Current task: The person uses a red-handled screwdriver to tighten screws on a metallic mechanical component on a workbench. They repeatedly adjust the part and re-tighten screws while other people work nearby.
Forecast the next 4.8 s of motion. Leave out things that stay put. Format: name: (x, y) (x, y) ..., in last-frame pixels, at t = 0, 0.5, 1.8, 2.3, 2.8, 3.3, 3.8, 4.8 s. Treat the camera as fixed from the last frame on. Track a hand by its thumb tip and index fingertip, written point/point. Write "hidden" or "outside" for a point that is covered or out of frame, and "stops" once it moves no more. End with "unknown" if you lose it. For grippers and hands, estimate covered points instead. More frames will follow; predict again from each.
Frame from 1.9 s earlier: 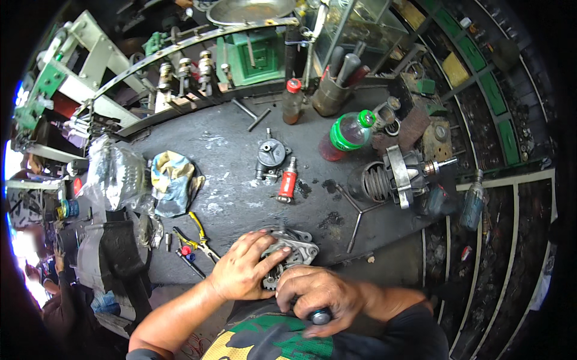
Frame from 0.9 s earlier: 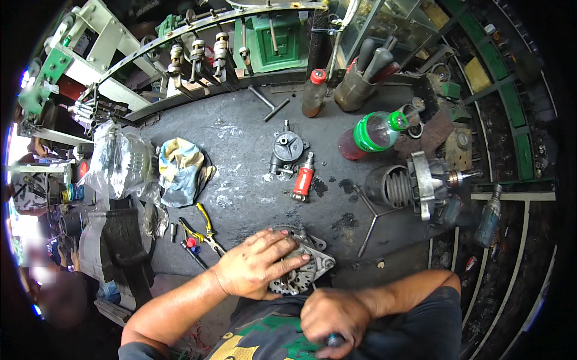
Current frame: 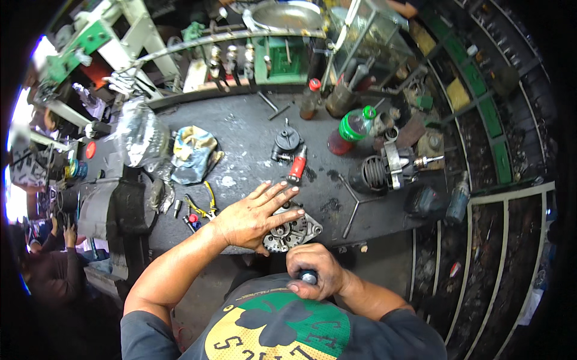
silver metal alternator: (288, 229) (288, 217) (294, 221) (293, 228) (294, 226) (292, 229) (289, 214) (282, 221)
dark-handled screwdriver with metal cap: (307, 275) (354, 228) (331, 236) (336, 255) (329, 259) (331, 256) (307, 237) (298, 240)
left hand: (264, 252)/(302, 211) (299, 237)/(272, 191) (302, 214)/(296, 186) (297, 223)/(295, 200) (298, 226)/(300, 202) (297, 224)/(296, 202) (294, 211)/(289, 187) (283, 221)/(287, 198)
right hand: (288, 290)/(297, 276) (346, 224)/(341, 227) (318, 248)/(317, 241) (328, 249)/(331, 254) (323, 265)/(316, 256) (304, 255)/(313, 252) (285, 240)/(296, 232) (284, 252)/(268, 247)

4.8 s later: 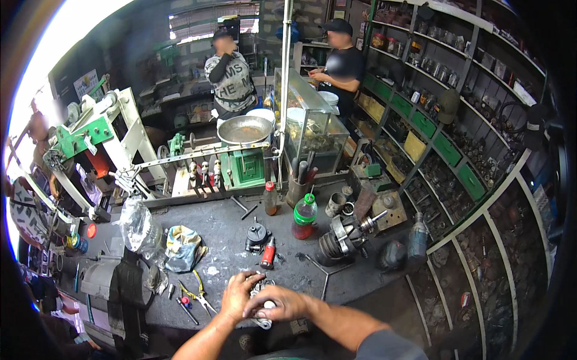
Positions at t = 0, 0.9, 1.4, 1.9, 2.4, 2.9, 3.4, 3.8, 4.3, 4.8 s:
dark-handled screwdriver with metal cap: (269, 305) (265, 299) (269, 305) (276, 301) (289, 292) (278, 297) (282, 306) (284, 312) (288, 319) (289, 330)
left hand: (262, 297)/(262, 278) (260, 297)/(265, 275) (264, 303)/(264, 276) (266, 301)/(266, 277) (264, 289)/(259, 275) (268, 296)/(268, 277) (264, 297)/(267, 280) (270, 301)/(270, 286) (269, 300)/(264, 283) (272, 302)/(271, 285)
right hand: (258, 315)/(245, 311) (256, 314)/(246, 312) (262, 319)/(238, 313) (271, 315)/(248, 311) (275, 289)/(269, 282) (274, 313)/(254, 312) (274, 323)/(276, 315) (280, 347)/(284, 339) (269, 324)/(277, 318) (283, 353)/(290, 341)

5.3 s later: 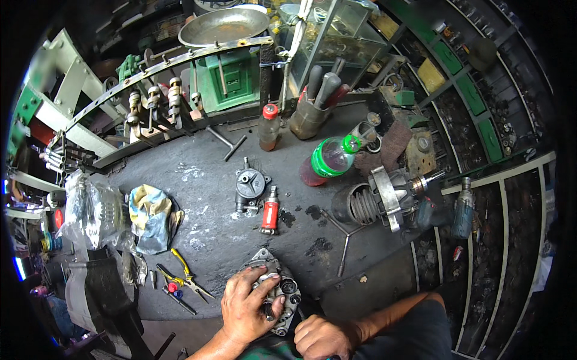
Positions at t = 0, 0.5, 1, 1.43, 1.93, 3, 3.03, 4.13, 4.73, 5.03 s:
silver metal alternator: (278, 293) (276, 294) (269, 282) (268, 286) (268, 286) (282, 282) (280, 281) (276, 295) stops
dark-handled screwdriver with metal cap: (314, 340) (310, 344) (366, 310) (335, 301) (338, 304) (323, 308) (322, 312) (322, 322) hidden hidden
left hand: (280, 298)/(276, 279) (277, 291)/(270, 267) (279, 309)/(250, 269) (265, 312)/(264, 270) (265, 313)/(265, 271) (290, 307)/(276, 267) (287, 307)/(275, 266) (286, 323)/(276, 287) (274, 326)/(270, 289) (282, 321)/(268, 286)
right hand: outside (291, 354)/(299, 345) (362, 311)/(354, 306) (316, 310)/(318, 301) (321, 312)/(321, 305) (338, 306)/(324, 302) (338, 312)/(323, 306) (326, 356)/(319, 339) outside/(319, 354) (307, 357)/(317, 347)

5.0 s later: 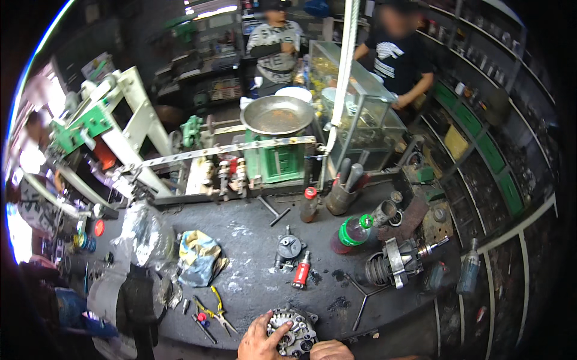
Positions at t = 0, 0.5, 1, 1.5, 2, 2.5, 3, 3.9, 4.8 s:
silver metal alternator: (292, 333) (301, 325) (299, 327) (296, 330) (291, 336) (290, 335) (293, 334) (290, 335) (288, 325)
dark-handled screwdriver with metal cap: hidden hidden hidden outside outside outside outside outside (363, 349)
left hand: (294, 358)/(291, 325) (293, 353)/(306, 317) (300, 358)/(303, 318) (287, 354)/(301, 320) outside/(295, 333) outside/(295, 332) (287, 359)/(299, 324) outside/(296, 332) (300, 349)/(278, 306)
right hand: outside outside outside outside outside outside outside outside (355, 350)/(351, 350)

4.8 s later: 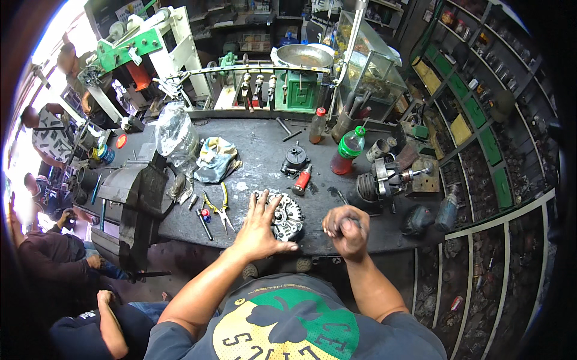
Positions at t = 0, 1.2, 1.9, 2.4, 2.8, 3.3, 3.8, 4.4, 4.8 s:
silver metal alternator: (283, 218) (296, 217) (288, 219) (290, 226) (294, 219) (291, 218) (284, 219) (279, 227) (283, 223)
dark-handled screwdriver with metal cap: (348, 225) (321, 218) (316, 224) (321, 227) (325, 229) (329, 231) (316, 240) (307, 256) (312, 244)
left hand: (290, 247)/(278, 197) (299, 236)/(305, 193) (303, 230)/(307, 203) (301, 241)/(313, 216) (305, 234)/(311, 205) (296, 251)/(296, 205) (284, 255)/(288, 216) (282, 263)/(279, 229) (279, 259)/(283, 221)
right hand: (341, 221)/(337, 228) (309, 222)/(311, 221) (310, 231)/(313, 226) (325, 261)/(325, 250) (309, 228)/(312, 227) (322, 230)/(321, 230) (309, 260)/(312, 250) (291, 265)/(306, 255) (298, 257)/(304, 243)

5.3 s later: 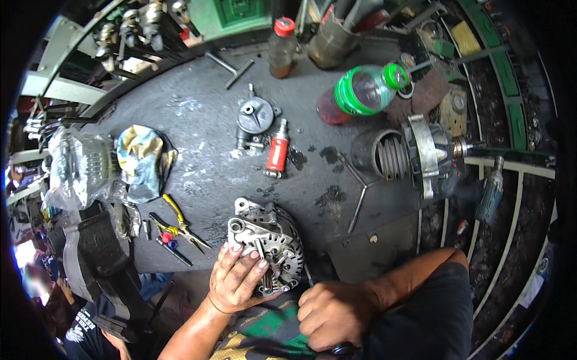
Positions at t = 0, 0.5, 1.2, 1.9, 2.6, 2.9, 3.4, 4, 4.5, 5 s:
silver metal alternator: (266, 248) (267, 250) (274, 244) (290, 226) (289, 220) (288, 220) (290, 219) (289, 219) (286, 221) (283, 229)
dark-handled screwdriver with metal cap: (330, 331) (333, 329) (378, 313) (339, 287) (340, 309) (335, 311) (340, 319) (347, 289) (338, 291) (351, 303)
left hand: (277, 289)/(267, 263) (282, 292)/(268, 266) (260, 279)/(260, 230) (298, 246)/(267, 208) (305, 241)/(270, 201) (304, 239)/(270, 200) (306, 240)/(269, 201) (305, 239)/(269, 203) (305, 241)/(269, 205) (297, 250)/(261, 219)
right hand: outside/(328, 335) (306, 359)/(321, 338) (366, 319)/(359, 310) (329, 295)/(325, 277) (329, 314)/(323, 297) (324, 316)/(319, 300) (338, 330)/(324, 303) (341, 298)/(334, 276) (330, 301)/(323, 277) (347, 312)/(334, 292)

